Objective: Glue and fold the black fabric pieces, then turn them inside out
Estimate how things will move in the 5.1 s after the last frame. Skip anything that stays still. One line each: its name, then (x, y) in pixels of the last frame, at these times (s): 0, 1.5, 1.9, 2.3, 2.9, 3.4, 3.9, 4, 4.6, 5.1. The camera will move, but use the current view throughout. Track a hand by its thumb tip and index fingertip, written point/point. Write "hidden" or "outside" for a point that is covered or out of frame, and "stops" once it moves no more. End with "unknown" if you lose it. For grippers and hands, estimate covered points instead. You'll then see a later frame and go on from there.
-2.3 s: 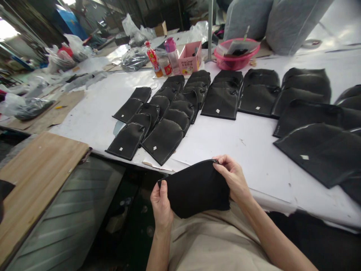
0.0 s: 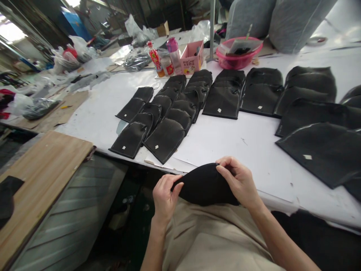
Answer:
black fabric piece: (204, 186) (200, 197) (202, 197) (206, 198) (206, 199) (207, 199) (207, 199) (207, 198) (205, 198) (203, 196)
left hand: (182, 182)/(183, 177) (197, 173)/(196, 182) (200, 175)/(200, 179) (202, 176)/(201, 182) (202, 177)/(201, 181) (203, 178)/(201, 182) (202, 176)/(201, 181) (201, 175)/(201, 181) (202, 178)/(201, 179) (198, 177)/(200, 180)
right hand: (219, 166)/(220, 170) (201, 181)/(202, 183) (201, 182)/(204, 181) (202, 175)/(207, 172) (207, 178)/(208, 171) (208, 178)/(208, 172) (211, 185)/(208, 182) (210, 182)/(208, 181) (206, 178)/(209, 178) (203, 177)/(207, 178)

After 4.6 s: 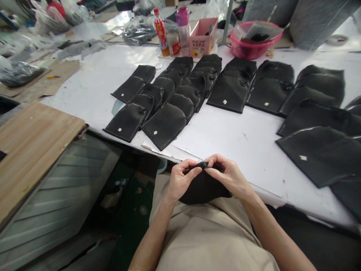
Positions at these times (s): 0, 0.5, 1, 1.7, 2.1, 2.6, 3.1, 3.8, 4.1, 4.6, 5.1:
black fabric piece: (203, 187) (201, 185) (197, 183) (194, 180) (193, 178) (190, 176) (190, 174) (191, 176) (193, 176) (191, 176) (191, 177)
left hand: (201, 168)/(200, 168) (198, 166)/(199, 170) (195, 160)/(190, 168) (174, 157)/(175, 165) (176, 160)/(176, 167) (169, 159)/(169, 166) (164, 158)/(166, 165) (165, 160)/(166, 167) (169, 163)/(173, 162) (187, 165)/(181, 175) (188, 163)/(186, 172)
right hand: (206, 168)/(209, 169) (204, 166)/(207, 168) (199, 166)/(204, 167) (207, 164)/(212, 172) (205, 163)/(211, 170) (205, 162)/(210, 167) (209, 159)/(211, 164) (210, 157)/(210, 163) (207, 157)/(209, 164) (195, 168)/(202, 170) (197, 167)/(200, 169)

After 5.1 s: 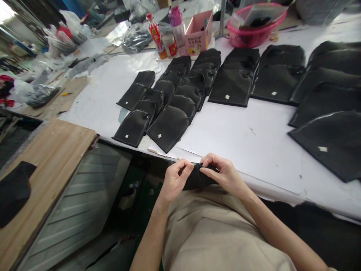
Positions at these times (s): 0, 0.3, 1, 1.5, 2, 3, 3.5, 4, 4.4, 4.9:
left hand: (192, 164)/(191, 173) (195, 163)/(194, 171) (196, 168)/(194, 171) (197, 169)/(194, 172) (199, 167)/(196, 172) (200, 168)/(196, 172) (201, 172)/(196, 173) (188, 171)/(183, 175) (186, 174)/(183, 178) (186, 172)/(182, 179)
right hand: (201, 168)/(205, 169) (202, 171)/(200, 175) (199, 168)/(200, 165) (202, 169)/(202, 163) (203, 170)/(204, 164) (202, 170)/(204, 171) (201, 171)/(204, 172) (200, 178)/(204, 177) (197, 174)/(202, 177) (194, 174)/(198, 175)

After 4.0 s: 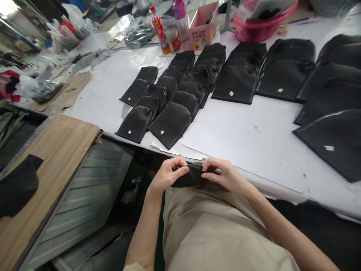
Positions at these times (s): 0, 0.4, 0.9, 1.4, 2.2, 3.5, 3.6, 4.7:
left hand: (190, 168)/(185, 171) (188, 170)/(185, 174) (188, 168)/(184, 176) (190, 171)/(185, 177) (176, 165)/(172, 173) (172, 161)/(168, 171) (173, 162)/(169, 171) (174, 161)/(171, 168)
right hand: (202, 174)/(206, 174) (199, 170)/(204, 173) (196, 170)/(200, 172) (194, 168)/(199, 171) (196, 171)/(199, 168) (208, 171)/(211, 170) (206, 169)/(209, 170) (210, 157)/(212, 160)

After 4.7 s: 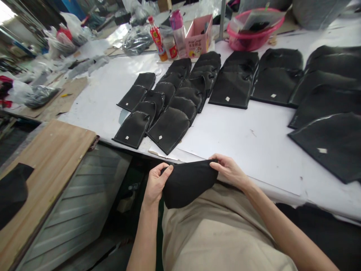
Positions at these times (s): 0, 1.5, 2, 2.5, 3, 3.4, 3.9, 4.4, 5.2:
black fabric piece: (189, 182) outside hidden hidden hidden hidden hidden hidden hidden
black fabric piece: (331, 145) (331, 145) (331, 145) (331, 145) (324, 152) (315, 149) (352, 124) (353, 122) (262, 144)
right hand: (209, 161)/(211, 165) (212, 166)/(215, 172) (320, 165)/(318, 161) (338, 158)/(329, 158) outside outside outside outside outside/(359, 155)

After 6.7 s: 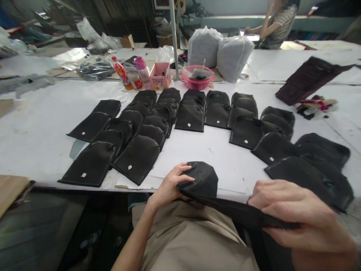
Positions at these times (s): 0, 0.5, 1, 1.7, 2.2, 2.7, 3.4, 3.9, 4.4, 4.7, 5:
black fabric piece: (212, 194) (205, 172) (193, 177) (200, 180) (186, 185) (179, 185) (182, 186) (181, 187) (181, 189) (180, 192) (177, 193)
left hand: (188, 191)/(195, 181) (162, 183)/(161, 184) (165, 148)/(169, 153) (169, 171)/(168, 170) (160, 170)/(161, 169) (154, 176)/(155, 174) (152, 179)/(155, 181) unknown
right hand: (260, 221)/(258, 228) (238, 160)/(240, 153) (207, 166)/(206, 165) (209, 161)/(203, 163) (213, 156)/(200, 156) (196, 167)/(199, 163) (200, 163)/(200, 166) (200, 164)/(202, 170) (198, 168)/(202, 172) (195, 171)/(200, 176) (188, 178)/(194, 182)

